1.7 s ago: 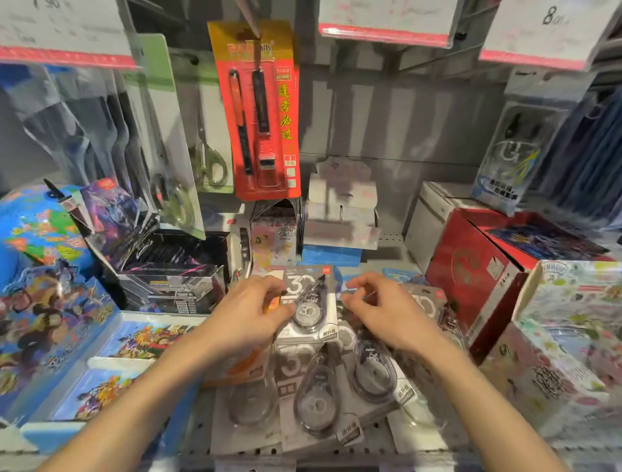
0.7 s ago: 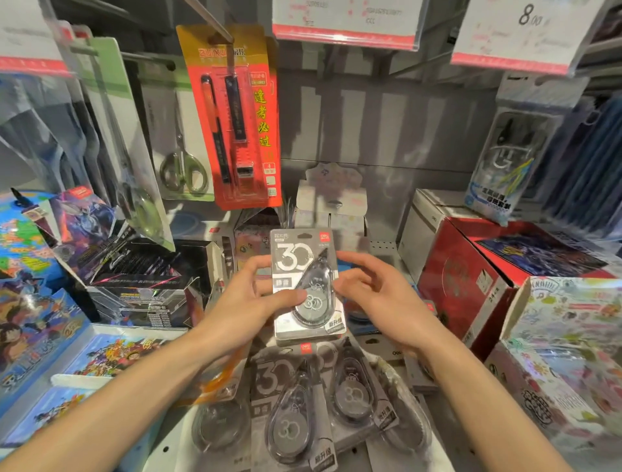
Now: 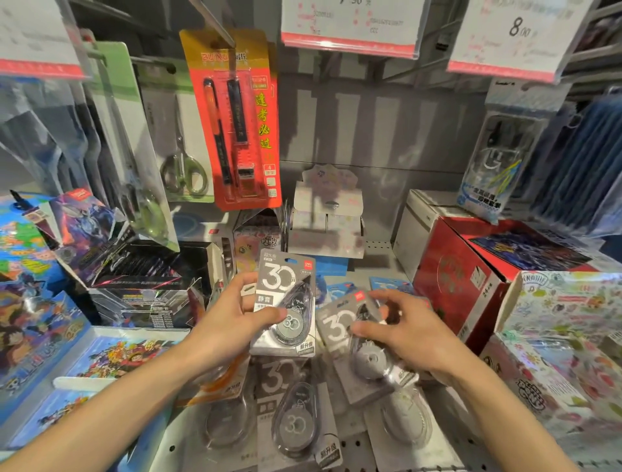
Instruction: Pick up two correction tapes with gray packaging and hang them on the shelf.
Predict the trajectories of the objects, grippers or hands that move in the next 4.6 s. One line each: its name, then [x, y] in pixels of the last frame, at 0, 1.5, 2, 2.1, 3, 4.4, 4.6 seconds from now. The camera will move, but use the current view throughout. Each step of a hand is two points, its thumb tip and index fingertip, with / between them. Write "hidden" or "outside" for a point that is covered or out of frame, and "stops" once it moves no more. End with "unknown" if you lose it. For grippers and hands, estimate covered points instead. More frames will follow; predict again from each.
gray-packaged correction tape: [285, 303] [307, 244] [468, 222] [497, 214] outside [518, 131] [531, 151]
gray-packaged correction tape: [360, 346] [401, 236] outside outside outside [564, 102] hidden
left hand: [284, 316]/[273, 281] [310, 260]/[292, 215] [508, 245]/[469, 187] [533, 233]/[515, 178] outside [567, 151]/[531, 102] [588, 157]/[591, 113]
right hand: [348, 325]/[362, 293] [415, 263]/[419, 221] outside outside outside [574, 162]/[557, 156] [599, 188]/[555, 158]

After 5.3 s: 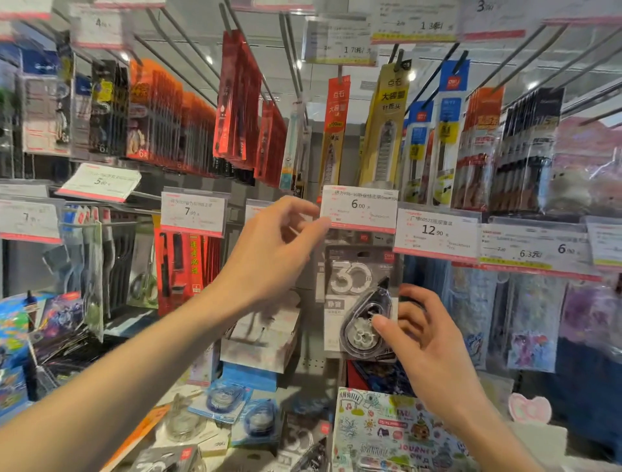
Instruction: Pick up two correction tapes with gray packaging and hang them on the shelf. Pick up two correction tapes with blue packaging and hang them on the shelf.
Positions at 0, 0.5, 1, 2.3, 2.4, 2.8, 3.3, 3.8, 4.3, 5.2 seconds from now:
gray-packaged correction tape: [360, 302] [357, 278] [353, 284] [338, 268] stops
gray-packaged correction tape: [163, 461] [163, 461] [163, 461] [163, 461] [163, 461] [163, 461] [163, 461] [163, 461] outside [188, 409]
left hand: [326, 217]/[326, 214] [322, 200]/[327, 205] [313, 281]/[312, 267] [307, 354]/[311, 344] [300, 378]/[301, 364] [233, 392]/[235, 377] [120, 377]/[121, 369] [157, 446]/[173, 428] [160, 463]/[179, 436] [185, 432]/[196, 402]
right hand: [380, 323]/[394, 290] [378, 295]/[390, 258] [373, 290]/[387, 253] [410, 364]/[408, 357] [411, 386]/[408, 380] [375, 415]/[371, 409] [236, 397]/[234, 393] [189, 453]/[196, 463] [191, 453]/[198, 447] [248, 377]/[246, 369]

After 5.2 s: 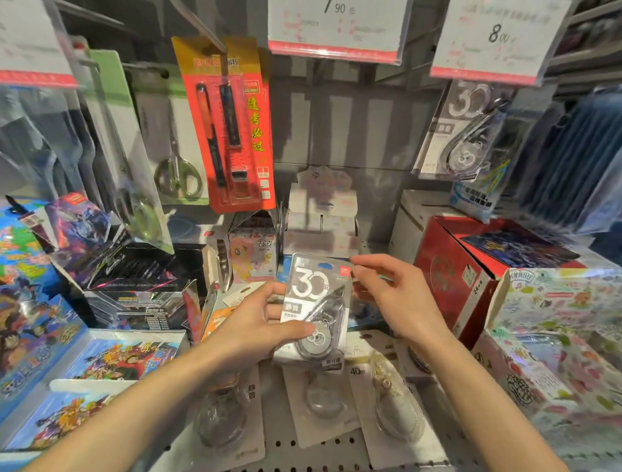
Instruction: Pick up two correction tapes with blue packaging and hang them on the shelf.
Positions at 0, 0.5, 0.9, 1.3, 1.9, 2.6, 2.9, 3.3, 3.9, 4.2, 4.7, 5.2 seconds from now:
gray-packaged correction tape: [315, 311] [335, 304] [323, 299] [279, 295] [233, 294] [444, 250] outside outside outside outside outside outside
gray-packaged correction tape: [416, 355] [397, 322] [381, 300] [316, 297] [313, 298] [544, 231] outside outside outside outside outside [525, 126]
left hand: [311, 331]/[301, 300] [335, 319]/[323, 294] [329, 309]/[314, 286] [294, 304]/[279, 277] [239, 310]/[227, 283] [416, 265]/[385, 218] [549, 237]/[532, 190] [584, 181]/[586, 122] outside outside [588, 122]/[538, 51] [582, 153]/[536, 101]
right hand: [357, 269]/[352, 261] [407, 343]/[403, 314] [382, 310]/[397, 273] [327, 302]/[335, 271] [316, 314]/[333, 288] [547, 255]/[537, 214] outside outside outside outside [599, 147]/outside [525, 148]/[540, 106]

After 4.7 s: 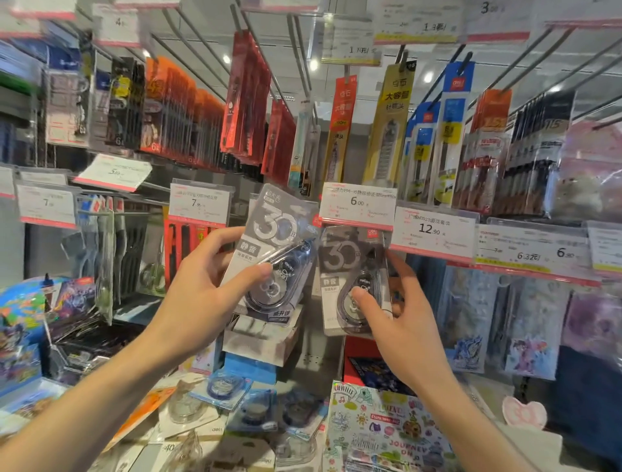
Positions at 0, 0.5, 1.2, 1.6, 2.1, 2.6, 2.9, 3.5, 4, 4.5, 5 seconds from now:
gray-packaged correction tape: [274, 254] [277, 270] [365, 305] [361, 287] [353, 273] [349, 280] [345, 273] [342, 265] stops
gray-packaged correction tape: [355, 280] [343, 268] [341, 245] hidden hidden hidden hidden hidden hidden hidden hidden
left hand: [274, 269]/[259, 234] [275, 285]/[262, 256] [316, 270]/[321, 270] [320, 198]/[320, 209] [319, 206]/[319, 212] [311, 257]/[315, 248] [322, 284]/[323, 256] [327, 277]/[325, 250] [306, 297]/[308, 287] [250, 351]/[254, 342] [120, 332]/[122, 325]
right hand: [357, 287]/[388, 247] [357, 284]/[379, 256] [378, 331]/[385, 302] [372, 311]/[385, 280] [367, 294]/[393, 248] [364, 290]/[389, 251] [360, 283]/[378, 250] [354, 284]/[364, 257] [408, 310]/[403, 307] [391, 393]/[385, 388] [269, 358]/[263, 356]

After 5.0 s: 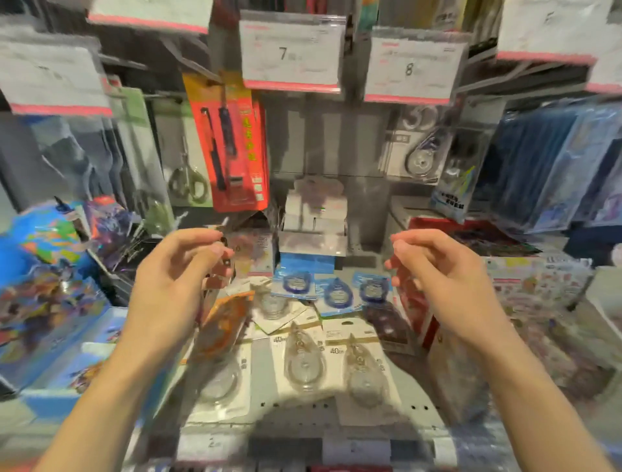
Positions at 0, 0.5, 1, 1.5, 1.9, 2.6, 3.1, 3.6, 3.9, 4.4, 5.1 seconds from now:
blue-packaged correction tape: [294, 284] [294, 284] [294, 284] [307, 295] [309, 271] [280, 278] [272, 282] [271, 281] [268, 275] [256, 245] [398, 205]
blue-packaged correction tape: [337, 296] [337, 296] hidden hidden hidden [334, 290] [328, 275] [299, 274] [310, 276] [332, 244] [545, 210]
left hand: [215, 246]/[220, 238] [230, 313]/[233, 287] [236, 318]/[237, 291] [254, 313]/[250, 286] [265, 282]/[268, 285] [270, 273]/[272, 266] [260, 269]/[269, 269] [280, 282]/[277, 263] [273, 281]/[271, 259] [252, 257]/[243, 232] [412, 218]/[403, 188]
right hand: [398, 245]/[393, 244] [301, 298]/[297, 296] [306, 302]/[301, 302] [298, 301]/[308, 293] [311, 280]/[318, 266] [336, 283]/[346, 268] [326, 275]/[344, 258] [300, 271]/[310, 257] [303, 288]/[321, 271] [323, 259]/[350, 235] [566, 231]/[551, 195]

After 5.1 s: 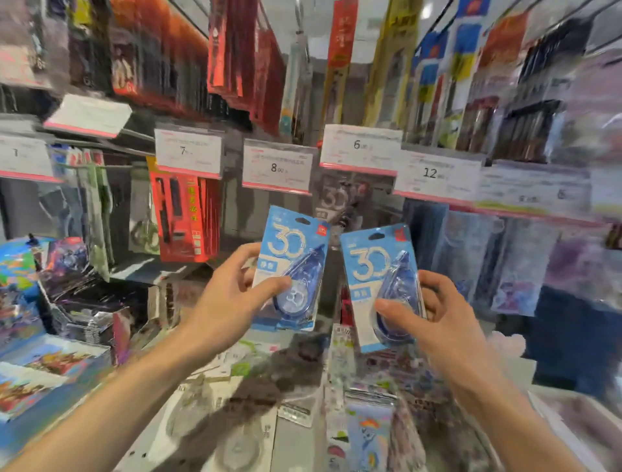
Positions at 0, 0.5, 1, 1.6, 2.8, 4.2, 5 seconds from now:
blue-packaged correction tape: [290, 270] [308, 232] [300, 192] [288, 204] [348, 262] [359, 231] [345, 218]
blue-packaged correction tape: [384, 287] [416, 277] [379, 237] [363, 233] [350, 192] [350, 192] hidden
white 6.00 price tag: [361, 149] [361, 149] [365, 135] [361, 149] [361, 149] [365, 146] [370, 150]
left hand: [284, 282]/[281, 255] [298, 242]/[295, 209] [294, 205]/[283, 164] [281, 212]/[276, 177] [337, 264]/[353, 237] [320, 160]/[326, 158] [321, 228]/[319, 200]
right hand: [386, 307]/[403, 275] [418, 296]/[437, 264] [378, 251]/[401, 225] [368, 232]/[394, 195] [364, 274]/[375, 252] [371, 231]/[391, 199] [350, 231]/[364, 204]

